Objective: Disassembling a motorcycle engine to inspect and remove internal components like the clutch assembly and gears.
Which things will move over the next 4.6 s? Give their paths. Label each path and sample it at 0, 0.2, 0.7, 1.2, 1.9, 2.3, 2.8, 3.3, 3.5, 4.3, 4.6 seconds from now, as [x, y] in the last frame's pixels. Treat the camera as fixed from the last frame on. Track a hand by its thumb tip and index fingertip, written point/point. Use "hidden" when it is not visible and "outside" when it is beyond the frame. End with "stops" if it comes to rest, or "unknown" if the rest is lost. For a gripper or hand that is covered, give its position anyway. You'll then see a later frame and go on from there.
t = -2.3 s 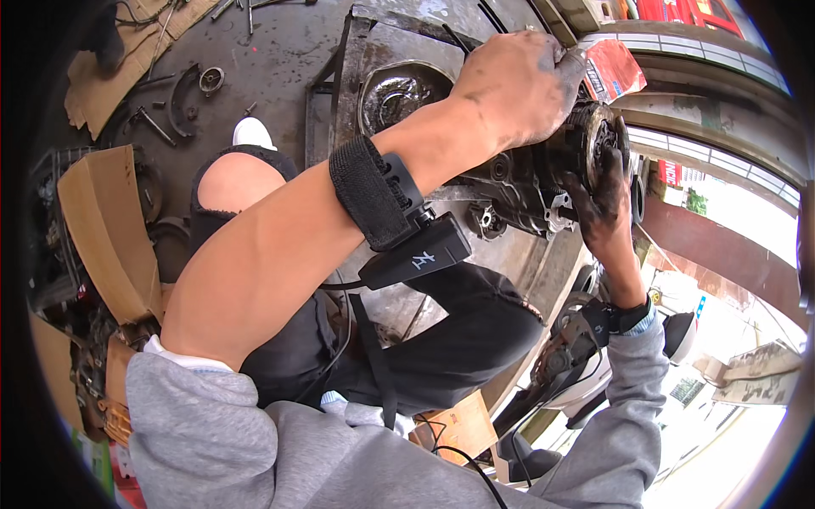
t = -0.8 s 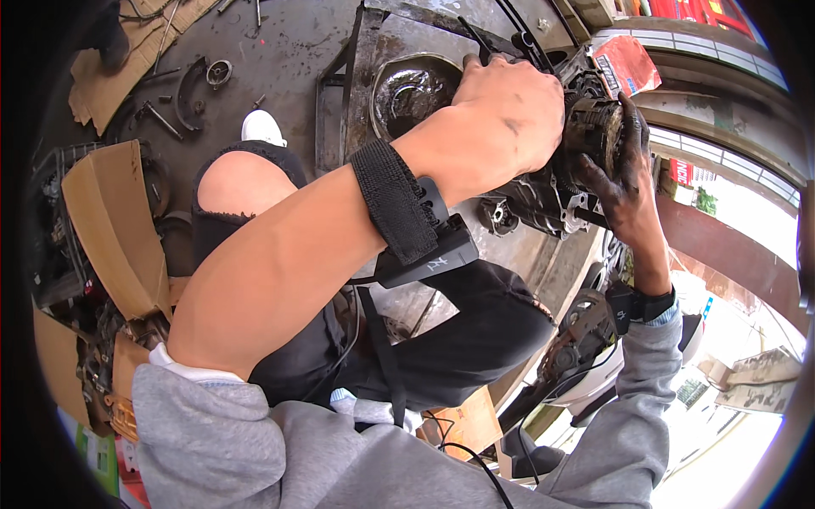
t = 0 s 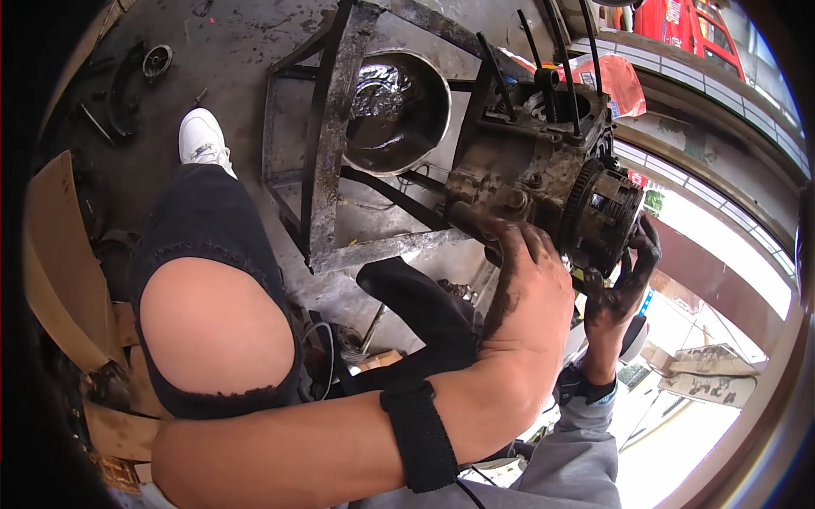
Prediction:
left hand: [532, 286]/[519, 245] [531, 281]/[529, 243] [525, 267]/[517, 241] [566, 204]/[557, 182] [552, 192]/[544, 156] [610, 139]/[592, 184] [615, 116]/[589, 184] [540, 94]/[518, 90] [541, 132]/[527, 122] [531, 229]/[616, 162] [536, 230]/[611, 146]
right hand: [581, 264]/[643, 218] [595, 280]/[624, 230] [591, 271]/[621, 223] [613, 281]/[620, 231] [584, 281]/[580, 266] [578, 285]/[571, 247] [591, 280]/[597, 280] [572, 278]/[559, 272] [556, 269]/[543, 264] [544, 271]/[542, 260] [545, 274]/[545, 264]

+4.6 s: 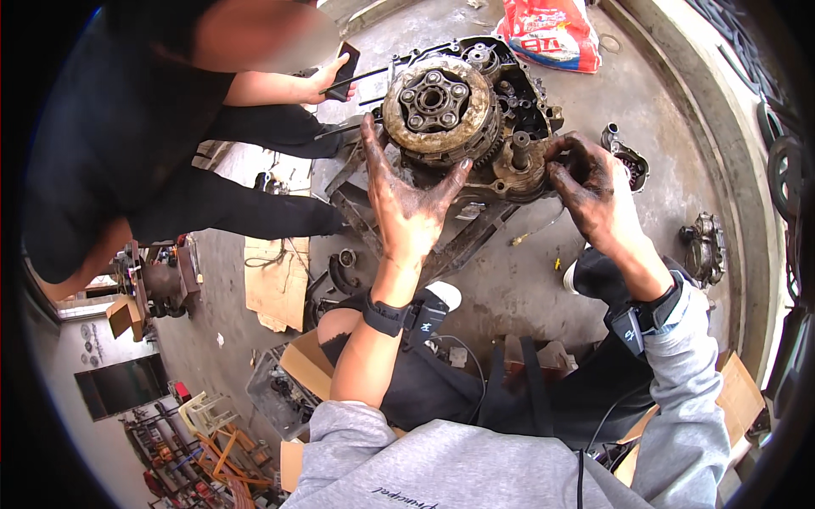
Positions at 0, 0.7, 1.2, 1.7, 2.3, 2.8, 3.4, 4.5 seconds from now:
round clutch plate assembly: [438, 108] [438, 108] [438, 108] [443, 102] [352, 129] [372, 219] [407, 223] [548, 264]
left hand: [467, 167]/[370, 115] [460, 169]/[389, 127] [470, 174]/[368, 87] [462, 154]/[415, 58] [309, 125]/[348, 77] [288, 246]/[344, 172] [335, 270]/[368, 175] [563, 312]/[472, 186]
right hand: [552, 168]/[551, 159] [550, 172]/[548, 162] [554, 162]/[553, 154] [558, 141]/[556, 133] [561, 154]/[560, 142] [505, 265]/[475, 226] [488, 312]/[454, 225] [596, 282]/[526, 242]

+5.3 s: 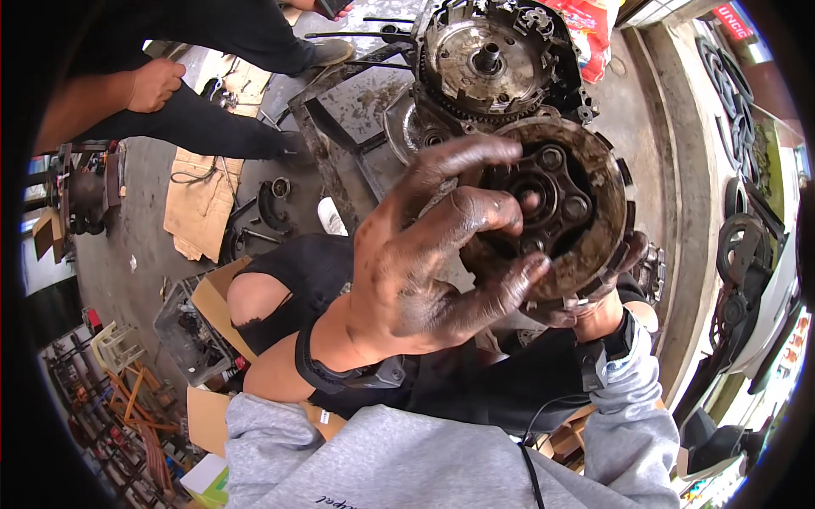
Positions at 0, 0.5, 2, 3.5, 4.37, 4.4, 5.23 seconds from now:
round clutch plate assembly: [545, 210] [545, 201] [564, 227] [507, 224] [489, 233] [486, 232] [467, 219]
left hand: [532, 293]/[521, 199] [499, 226]/[497, 182] [469, 184]/[511, 184] [431, 273]/[421, 189] [359, 241]/[406, 187] [358, 238]/[406, 187] [387, 277]/[394, 216]
right hand: [594, 267]/[514, 204] [527, 280]/[523, 227] [638, 283]/[556, 234] [549, 256]/[513, 182] [519, 266]/[525, 165] [513, 267]/[532, 157] [569, 229]/[575, 215]

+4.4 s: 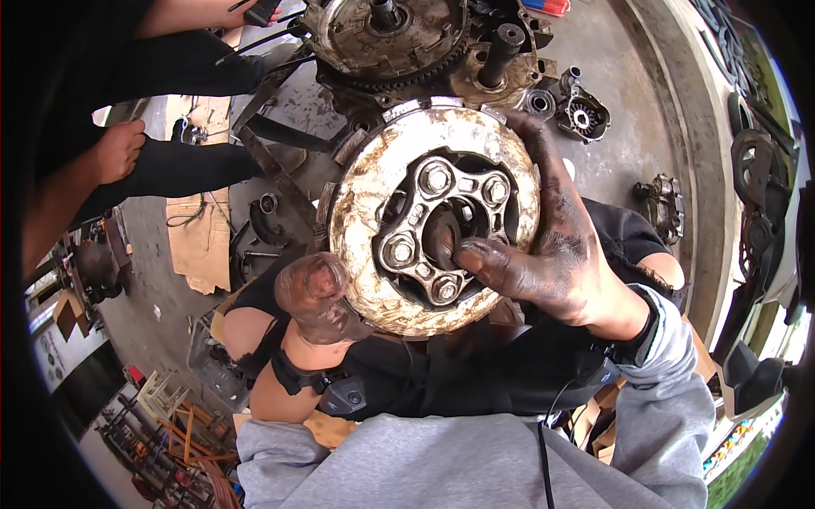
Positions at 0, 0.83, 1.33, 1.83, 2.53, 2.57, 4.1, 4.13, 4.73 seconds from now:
round clutch plate assembly: [433, 220] [429, 201] [431, 211] [477, 195] [472, 238] [470, 241] [492, 222] [511, 208] [535, 201]
left hand: [293, 263]/[345, 186] [350, 288]/[351, 217] [337, 304]/[340, 207] [382, 248]/[386, 150] [350, 211]/[411, 179] [353, 206]/[414, 180] [415, 186]/[416, 175] [399, 176]/[402, 168] [346, 183]/[344, 172]
right hand: [458, 266]/[473, 112] [528, 199]/[534, 177] [534, 159]/[483, 141] [556, 156]/[494, 146] [529, 158]/[472, 166] [526, 161]/[469, 171] [575, 164]/[492, 164] [584, 157]/[507, 154] [570, 158]/[527, 155]

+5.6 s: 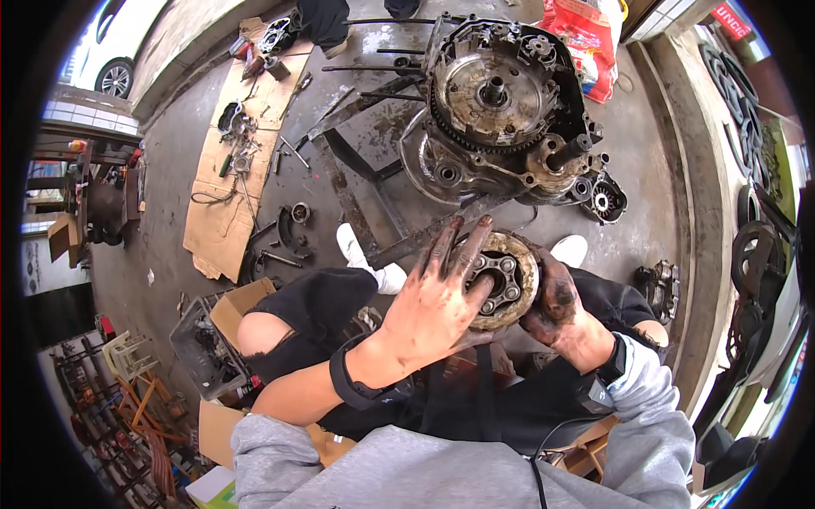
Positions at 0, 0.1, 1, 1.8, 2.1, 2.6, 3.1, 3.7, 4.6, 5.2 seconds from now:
round clutch plate assembly: [494, 280] [488, 278] [499, 93] [508, 81] [514, 88] [500, 91] [498, 84] [507, 77] [498, 82] [498, 88]
small metal washer: hidden hidden hidden hidden [593, 55] hidden hidden [609, 81] hidden hidden
left hand: [481, 326]/[483, 279] [481, 327]/[477, 279] [482, 156]/[475, 82] [504, 161]/[469, 28] [509, 156]/[462, 40] [483, 170]/[446, 45] [484, 168]/[411, 37] [494, 147]/[394, 19] [461, 143]/[376, 38] [453, 136]/[388, 54]
right hand: [527, 246]/[498, 240] [528, 241]/[494, 238] [473, 279]/[465, 289] [580, 99]/[604, 75] [556, 88]/[589, 65] [564, 89]/[598, 97] [585, 96]/[562, 66] [605, 132]/[598, 113] [607, 115]/[610, 105] [587, 87]/[595, 84]

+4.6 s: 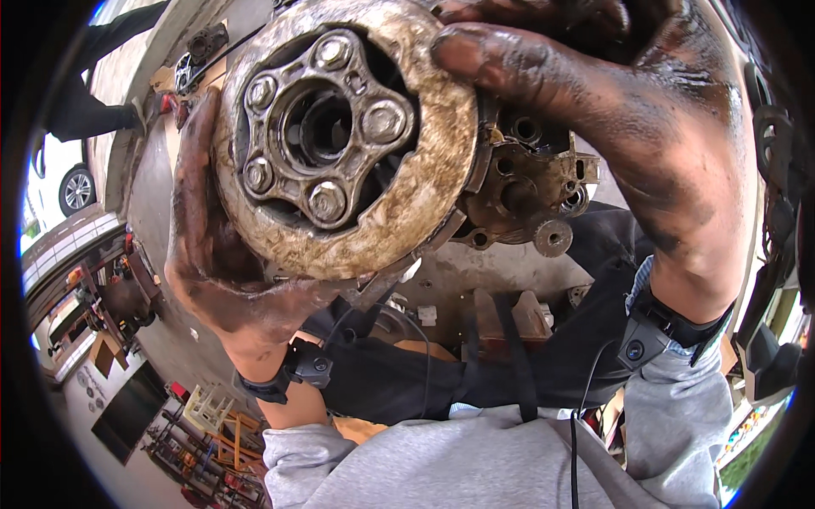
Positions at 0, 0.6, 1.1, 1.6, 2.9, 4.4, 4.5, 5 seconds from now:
round clutch plate assembly: [346, 140] [360, 134] [354, 132] [349, 126] [324, 142] hidden hidden [301, 151]
left hand: [342, 263]/[188, 142] [332, 247]/[223, 132] [365, 245]/[227, 101] [359, 241]/[229, 98] [386, 225]/[278, 131] [392, 244]/[302, 165] [387, 242]/[298, 161] [373, 241]/[247, 145]
right hand: [594, 98]/[594, 66] [538, 59]/[554, 38] [505, 48]/[534, 33] [460, 49]/[507, 38] [637, 254]/[652, 251] [450, 279]/[441, 275] [453, 271]/[445, 267] [481, 262]/[476, 249]

